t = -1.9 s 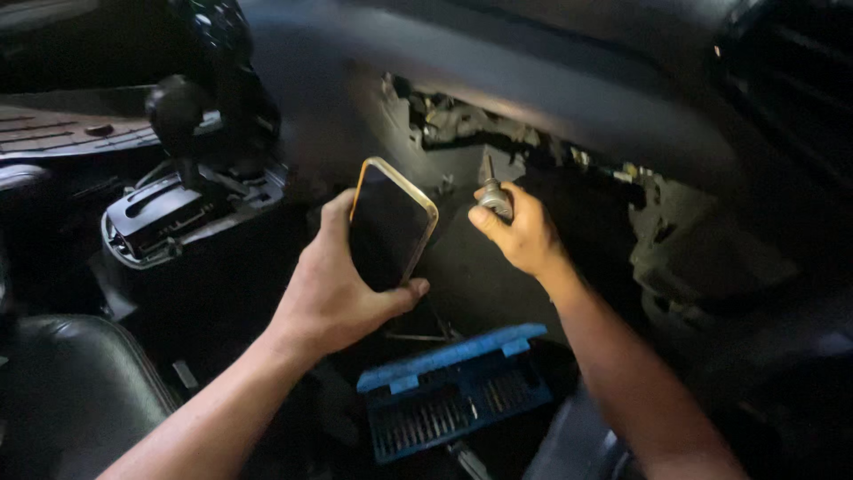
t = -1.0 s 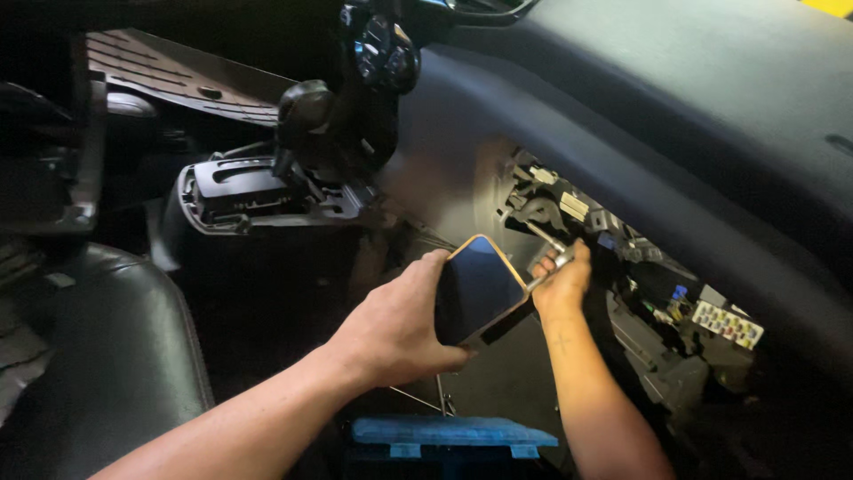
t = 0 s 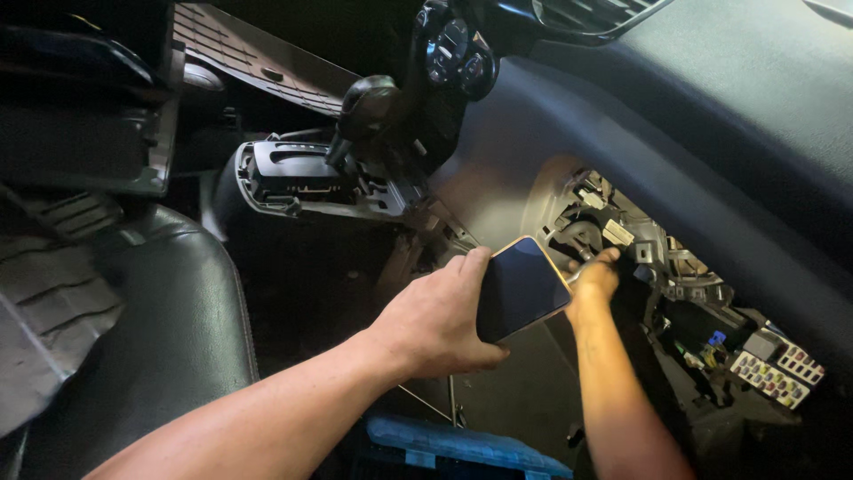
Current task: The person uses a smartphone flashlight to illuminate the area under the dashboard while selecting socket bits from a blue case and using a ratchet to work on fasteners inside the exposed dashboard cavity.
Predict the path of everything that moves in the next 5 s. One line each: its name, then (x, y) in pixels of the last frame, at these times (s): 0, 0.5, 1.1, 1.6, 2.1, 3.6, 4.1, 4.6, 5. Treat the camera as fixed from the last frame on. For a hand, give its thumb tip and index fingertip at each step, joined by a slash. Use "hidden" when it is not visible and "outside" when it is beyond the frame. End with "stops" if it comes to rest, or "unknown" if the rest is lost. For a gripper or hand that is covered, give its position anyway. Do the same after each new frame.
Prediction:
metal ratchet wrench: (577, 275) (581, 273) (575, 279) (576, 259) (572, 273) (574, 281) (578, 276) (570, 311) outside
long metal bit: (584, 249) hidden hidden hidden hidden (584, 256) (581, 253) (592, 259) (491, 444)
metal bit holder socket: hidden hidden hidden hidden hidden (596, 269) (593, 263) (606, 277) (526, 451)
left hand: (499, 356)/(482, 253) (505, 350)/(475, 239) (497, 361)/(473, 252) (499, 361)/(472, 248) (502, 363)/(474, 256) (496, 364)/(473, 254) (491, 362)/(470, 263) (485, 350)/(463, 258) (476, 352)/(474, 259)
right hand: (614, 251)/(588, 258) (614, 254)/(594, 252) (594, 247)/(580, 253) (581, 242)/(592, 261) (583, 263)/(568, 268) (615, 262)/(596, 257) (604, 252)/(590, 251) (619, 266)/(611, 276) (542, 440)/(519, 434)

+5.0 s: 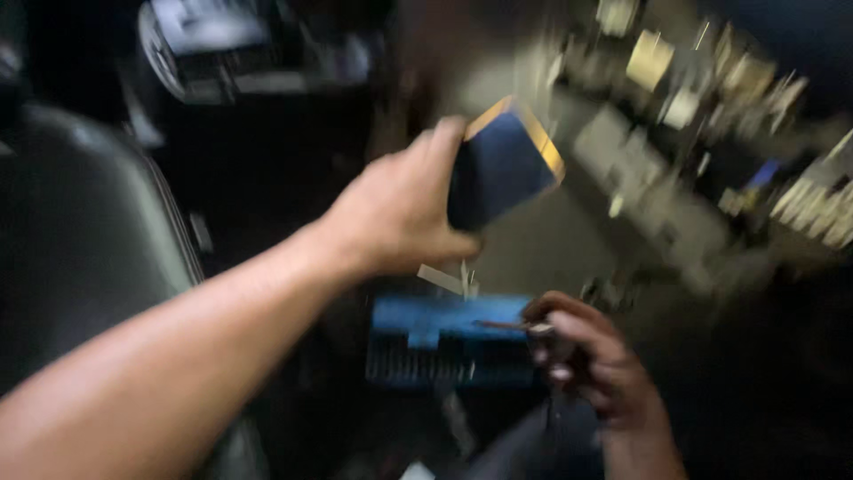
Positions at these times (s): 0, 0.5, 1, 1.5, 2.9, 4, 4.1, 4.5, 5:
smartphone in orange case: (498, 168) (513, 194) (522, 211) (532, 212) (516, 349) (519, 310) (520, 306) (526, 280) (540, 284)
metal ratchet wrench: (552, 367) (487, 433) (471, 437) stops
blue bit case: (450, 341) (450, 341) (450, 341) (508, 352) (568, 323) stops
left hand: (468, 242)/(457, 128) (482, 253)/(478, 148) (486, 265)/(499, 154) (494, 273)/(511, 156) (473, 401)/(484, 313) (493, 369)/(496, 279) (492, 365)/(494, 275) (476, 337)/(496, 248) (490, 340)/(527, 236)
right hand: (552, 318)/(529, 313) (413, 443)/(401, 431) (370, 415)/(369, 395) (425, 347)/(445, 332) (352, 389)/(360, 380) (362, 379)/(356, 369) (376, 374)/(370, 365) (393, 358)/(394, 351) (366, 357)/(366, 330)

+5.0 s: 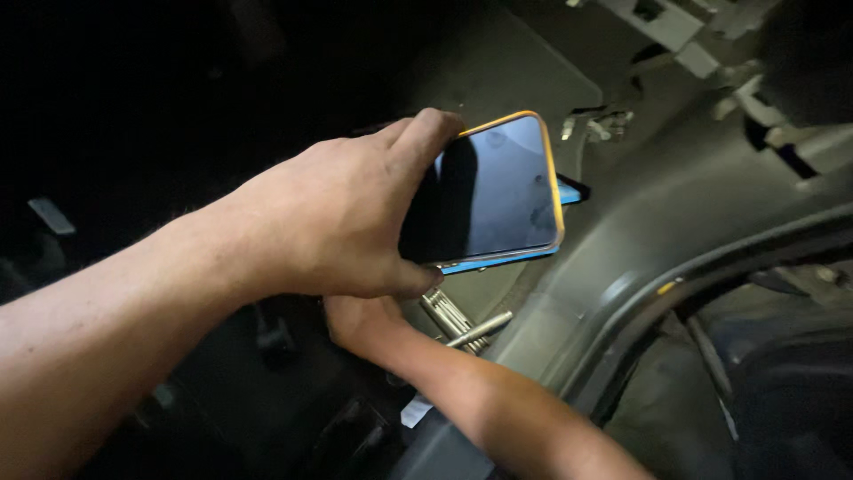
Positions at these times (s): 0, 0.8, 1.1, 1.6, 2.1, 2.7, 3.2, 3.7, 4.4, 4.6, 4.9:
smartphone in orange case: (477, 192) (471, 212) (465, 204) (474, 189) (475, 192) (465, 189) (462, 195) (450, 199) (442, 191) (434, 191) (416, 184)
metal ratchet wrench: (467, 337) (467, 337) (467, 337) (384, 372) (392, 369) (458, 336) (455, 339) (460, 348) stops
blue bit case: (500, 261) (413, 130) (402, 134) (396, 277) (396, 277) (396, 277) (396, 277) (403, 122) (414, 130) (417, 143) (455, 168)
left hand: (426, 288)/(447, 124) (416, 291)/(437, 153) (409, 288)/(425, 158) (399, 276)/(425, 132) (396, 273)/(429, 119) (396, 276)/(413, 140) (394, 283)/(414, 137) (403, 286)/(406, 150) (400, 269)/(391, 129) (399, 260)/(388, 125) (381, 251)/(351, 141)
right hand: (329, 303)/(321, 274) (468, 194)/(467, 178) (458, 200)/(456, 181) (407, 382)/(397, 361) (401, 384)/(394, 361) (405, 398)/(380, 371) (396, 416)/(366, 383) (469, 195)/(475, 177) (485, 185)/(480, 158) (495, 174)/(483, 158) (506, 169)/(501, 153)

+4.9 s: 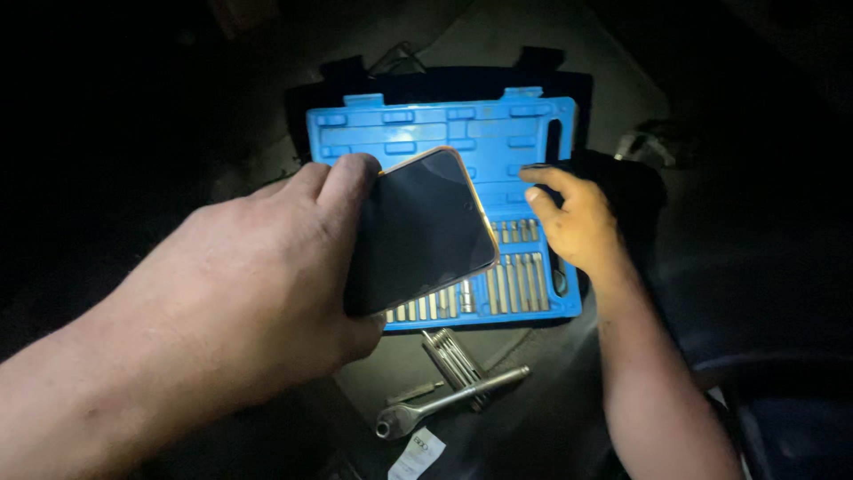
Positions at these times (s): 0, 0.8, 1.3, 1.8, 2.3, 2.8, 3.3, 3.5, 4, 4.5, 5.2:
smartphone in orange case: (413, 233) (396, 217) (395, 223) (397, 235) (396, 239) (396, 240) (393, 243) (391, 241) (416, 273) (415, 289) (427, 262)
left hand: (360, 318)/(337, 171) (346, 308)/(320, 170) (355, 319)/(320, 175) (348, 333)/(316, 183) (348, 339)/(313, 194) (347, 337)/(312, 183) (350, 337)/(318, 200) (354, 333)/(317, 205) (379, 370)/(352, 206) (379, 389)/(344, 220) (388, 354)/(371, 191)
right hand: (530, 194)/(525, 174) (545, 182)/(546, 171) (539, 183)/(540, 175) (534, 187)/(536, 178) (531, 186)/(532, 177) (532, 184)/(531, 175) (526, 181)/(526, 173) (524, 181)/(523, 172) (518, 176)/(517, 169) (513, 173)/(513, 166) (507, 181)/(508, 168)

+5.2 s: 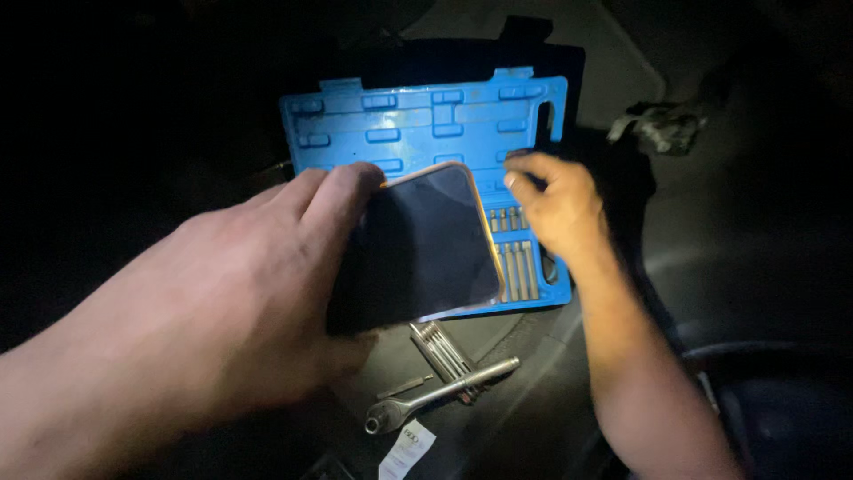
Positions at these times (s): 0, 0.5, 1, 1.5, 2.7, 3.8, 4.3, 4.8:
smartphone in orange case: (411, 249) (406, 263) (389, 312) (309, 172) (305, 132) hidden (187, 47) (207, 60)
long metal bit: hidden hidden hidden (473, 297) outside outside outside outside
left hand: (362, 342)/(358, 170) (335, 343)/(350, 203) (289, 376)/(365, 215) (294, 357)/outside (309, 333)/outside unknown
right hand: (507, 175)/(510, 163) (446, 287)/(472, 255) (440, 297)/(467, 260) (477, 254)/(475, 238) outside outside outside outside

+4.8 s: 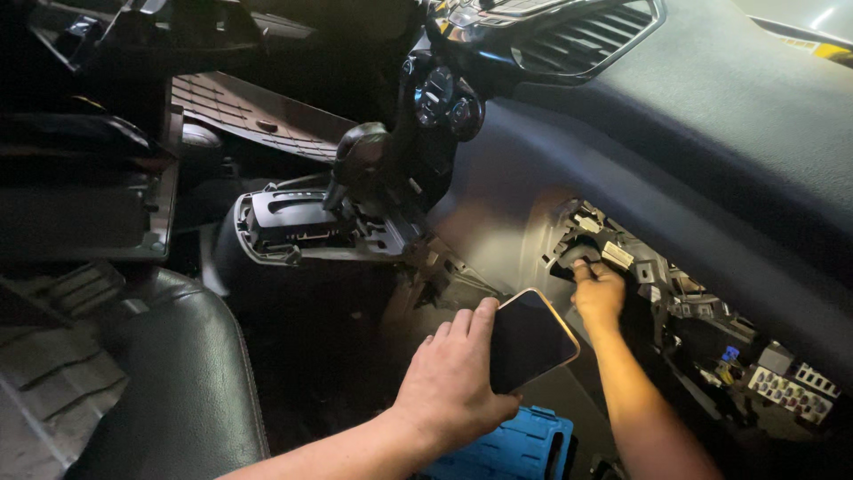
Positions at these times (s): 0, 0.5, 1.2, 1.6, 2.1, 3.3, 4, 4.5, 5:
smartphone in orange case: (528, 340) (519, 348) (528, 374) (525, 377) (522, 376) (521, 381) (520, 386) (521, 392) (514, 315)
long metal bit: (588, 265) (581, 296) outside outside outside hidden hidden hidden hidden
long metal bit: hidden hidden hidden hidden hidden outside outside outside (584, 286)
left hand: (512, 402)/(486, 300) (507, 407)/(484, 307) (504, 438)/(498, 331) (505, 435)/(494, 333) (503, 437)/(490, 334) (501, 444)/(489, 336) (503, 439)/(499, 335) (503, 449)/(495, 341) (505, 378)/(473, 282)
right hand: (577, 260)/(575, 271) (571, 287)/(576, 288) outside outside outside outside outside outside (592, 297)/(593, 280)

